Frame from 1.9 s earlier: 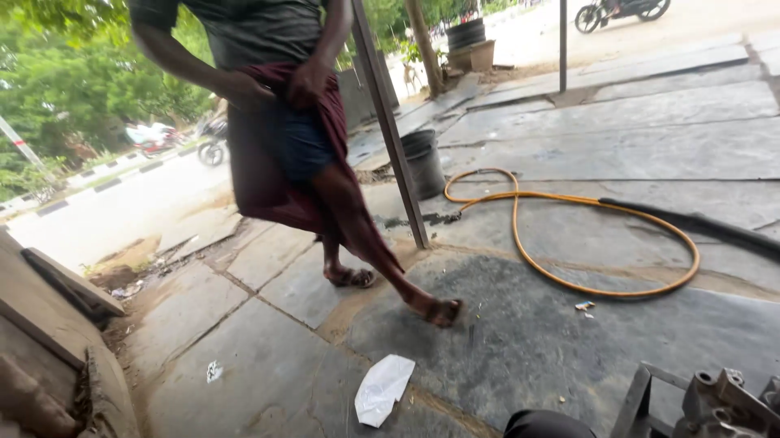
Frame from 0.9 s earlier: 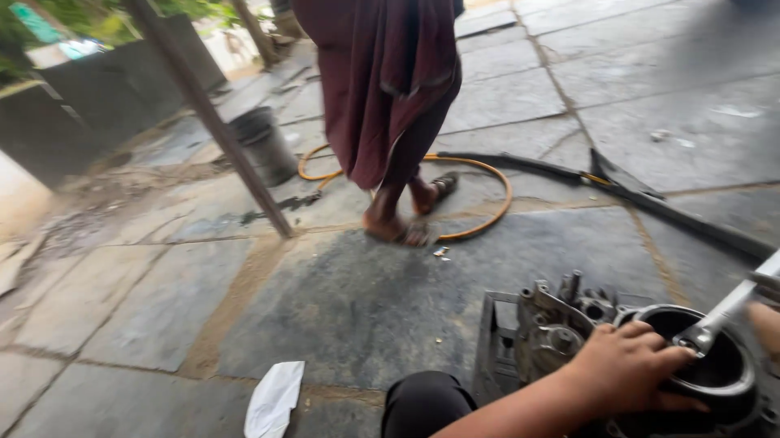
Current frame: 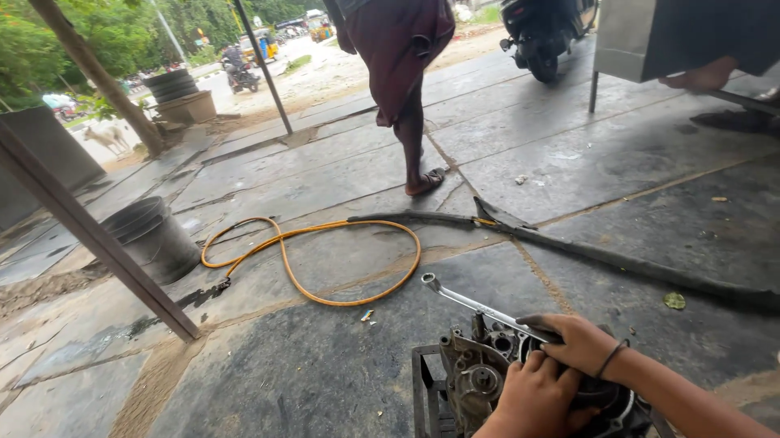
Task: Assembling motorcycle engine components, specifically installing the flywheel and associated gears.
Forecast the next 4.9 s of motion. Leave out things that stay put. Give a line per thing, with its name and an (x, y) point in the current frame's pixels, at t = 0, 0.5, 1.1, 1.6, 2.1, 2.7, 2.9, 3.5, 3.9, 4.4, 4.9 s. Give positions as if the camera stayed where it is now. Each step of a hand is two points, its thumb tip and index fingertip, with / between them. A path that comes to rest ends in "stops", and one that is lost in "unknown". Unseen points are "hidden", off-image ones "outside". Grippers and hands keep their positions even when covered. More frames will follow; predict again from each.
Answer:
long silver ring spanner: (497, 315) (508, 308) (525, 319) (593, 278) (653, 299) (530, 302) (520, 298) (500, 299) (496, 311) (482, 302) (596, 213)
left hand: (590, 415)/(570, 375) (596, 421)/(579, 370) (591, 416)/(583, 371) (593, 415)/(568, 356) (587, 414)/(561, 352) (598, 417)/(570, 365) (600, 417)/(570, 365) (600, 413)/(572, 368) (598, 413)/(570, 370) (592, 410)/(567, 377) (585, 375)/(586, 346)
right hand: (544, 346)/(517, 318) (551, 343)/(540, 317) (548, 339)/(547, 300) (579, 313)/(579, 302) (591, 328)/(613, 327) (545, 329)/(551, 325) (541, 335)/(547, 328) (542, 340)/(541, 324) (530, 346)/(528, 319) (529, 344)/(525, 324) (602, 296)/(606, 290)

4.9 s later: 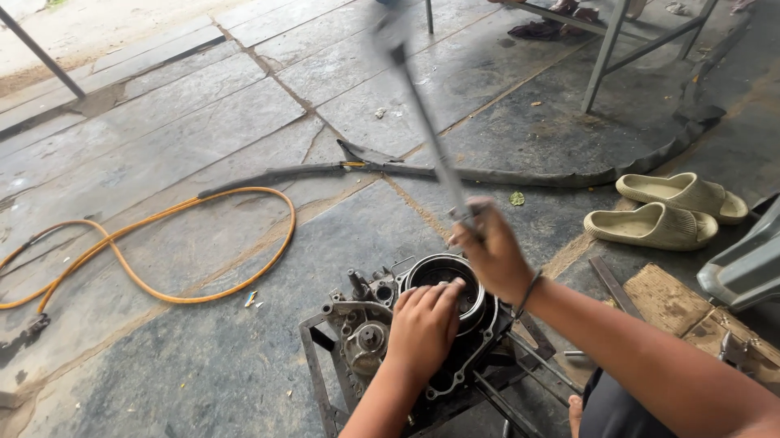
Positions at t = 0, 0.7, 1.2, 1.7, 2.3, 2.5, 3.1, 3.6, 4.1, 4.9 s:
long silver ring spanner: (435, 146) (589, 176) (517, 186) (515, 187) (494, 212) (502, 210) (526, 204) (557, 196) (534, 232) (523, 243)
left hand: (454, 305)/(451, 278) (455, 297)/(447, 289) (457, 292)/(442, 276) (449, 293)/(436, 273) (453, 284)/(437, 273) (458, 281)/(438, 275) (466, 292)/(450, 284) (435, 285)/(423, 288) (424, 278)/(410, 261) (414, 277)/(400, 258)
right hand: (455, 228)/(458, 220) (561, 162)/(549, 167) (515, 175)/(508, 185) (518, 179)/(512, 190) (484, 206)/(481, 217) unknown

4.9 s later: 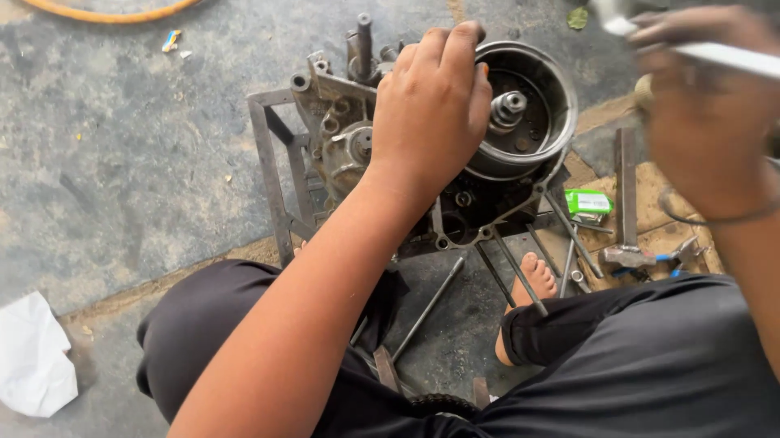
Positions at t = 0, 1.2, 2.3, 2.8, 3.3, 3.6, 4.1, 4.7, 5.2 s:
long silver ring spanner: (743, 58) (595, 65) hidden hidden hidden hidden hidden hidden hidden
left hand: (482, 69)/(472, 25) (488, 73)/(476, 34) (544, 97)/(515, 73) (568, 124)/(537, 96) (557, 74)/(513, 28) (528, 47)/(515, 8) (522, 25)/(493, 7) (529, 12)/outside (399, 9)/outside
right hand: (603, 54)/(608, 53) (613, 90)/(627, 80) unknown

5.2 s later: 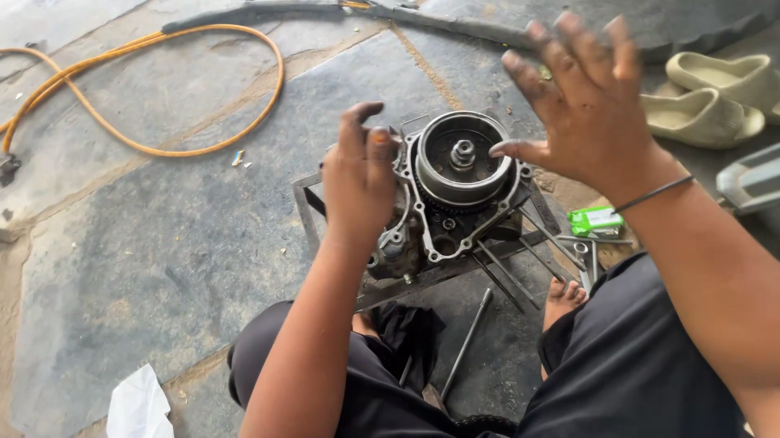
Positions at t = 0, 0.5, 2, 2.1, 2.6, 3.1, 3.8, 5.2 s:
small steel flywheel nut: (464, 151) (465, 143) (470, 150) (470, 152) (469, 148) (483, 143) (471, 147) (473, 165)
left hand: (383, 123)/(378, 107) (436, 132)/(419, 112) (432, 118)/(409, 97) (432, 116)/(408, 94) (430, 109)/(404, 102) (407, 124)/(374, 97) (445, 126)/(408, 109) (421, 162)/(379, 138)
right hand: (494, 155)/(513, 58) (461, 159)/(470, 132) (464, 161)/(491, 139) (469, 162)/(482, 143) (468, 160)/(483, 142) (460, 148)/(495, 120) (456, 161)/(497, 135) (469, 182)/(467, 172)

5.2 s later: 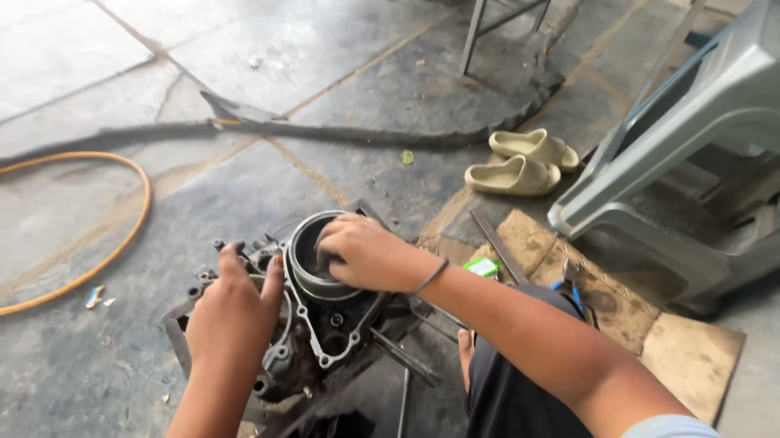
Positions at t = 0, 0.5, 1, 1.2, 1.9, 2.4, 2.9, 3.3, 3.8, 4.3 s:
small steel flywheel nut: (327, 253) (317, 224) (366, 234) (388, 193) (392, 209) (394, 219) (378, 210) (386, 206) (396, 202) (405, 199)
left hand: (277, 263)/(230, 250) (256, 291)/(203, 275) (280, 240)/(250, 231) (289, 229)/(256, 222) (314, 225)/(299, 227) (314, 233)/(285, 194) (338, 248)/(306, 229) (317, 248)/(290, 262) (307, 245)/(299, 249) (312, 241)/(296, 246)
right hand: (331, 268)/(326, 260) (314, 231)/(319, 208) (360, 243)/(374, 233) (387, 183)/(389, 187) (369, 228)/(383, 228) (388, 212)/(383, 214) (382, 204)/(375, 204) (361, 225)/(393, 242) (362, 218)/(379, 237) (406, 196)/(399, 195)

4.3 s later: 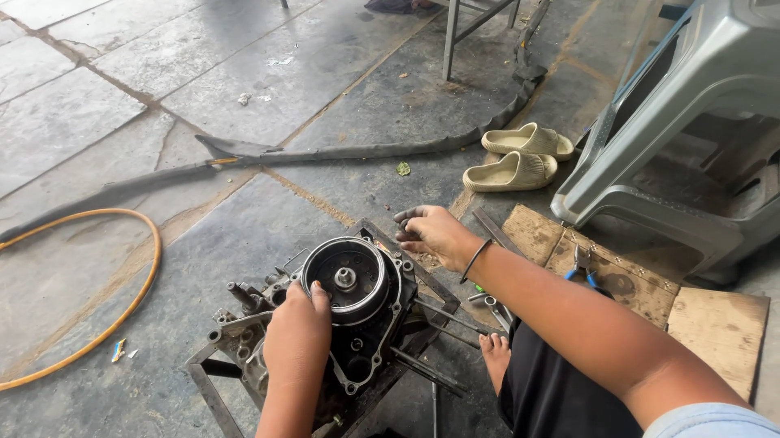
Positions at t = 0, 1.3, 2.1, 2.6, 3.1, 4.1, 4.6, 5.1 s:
small steel flywheel nut: (405, 227) (389, 225) (387, 225) (370, 261) (377, 245) (392, 207) hidden hidden
left hand: (316, 285)/(302, 290) (321, 255)/(299, 258) (316, 254)/(304, 263) (322, 256)/(313, 262) (325, 255)/(314, 262) (316, 260)/(306, 266) stops
right hand: (405, 225)/(399, 224) (391, 220)/(389, 215) (389, 226)/(385, 224) (377, 233)/(367, 228) (376, 267)/(374, 261) (387, 214)/(387, 203) (358, 282)/(350, 276) (335, 290)/(352, 267)

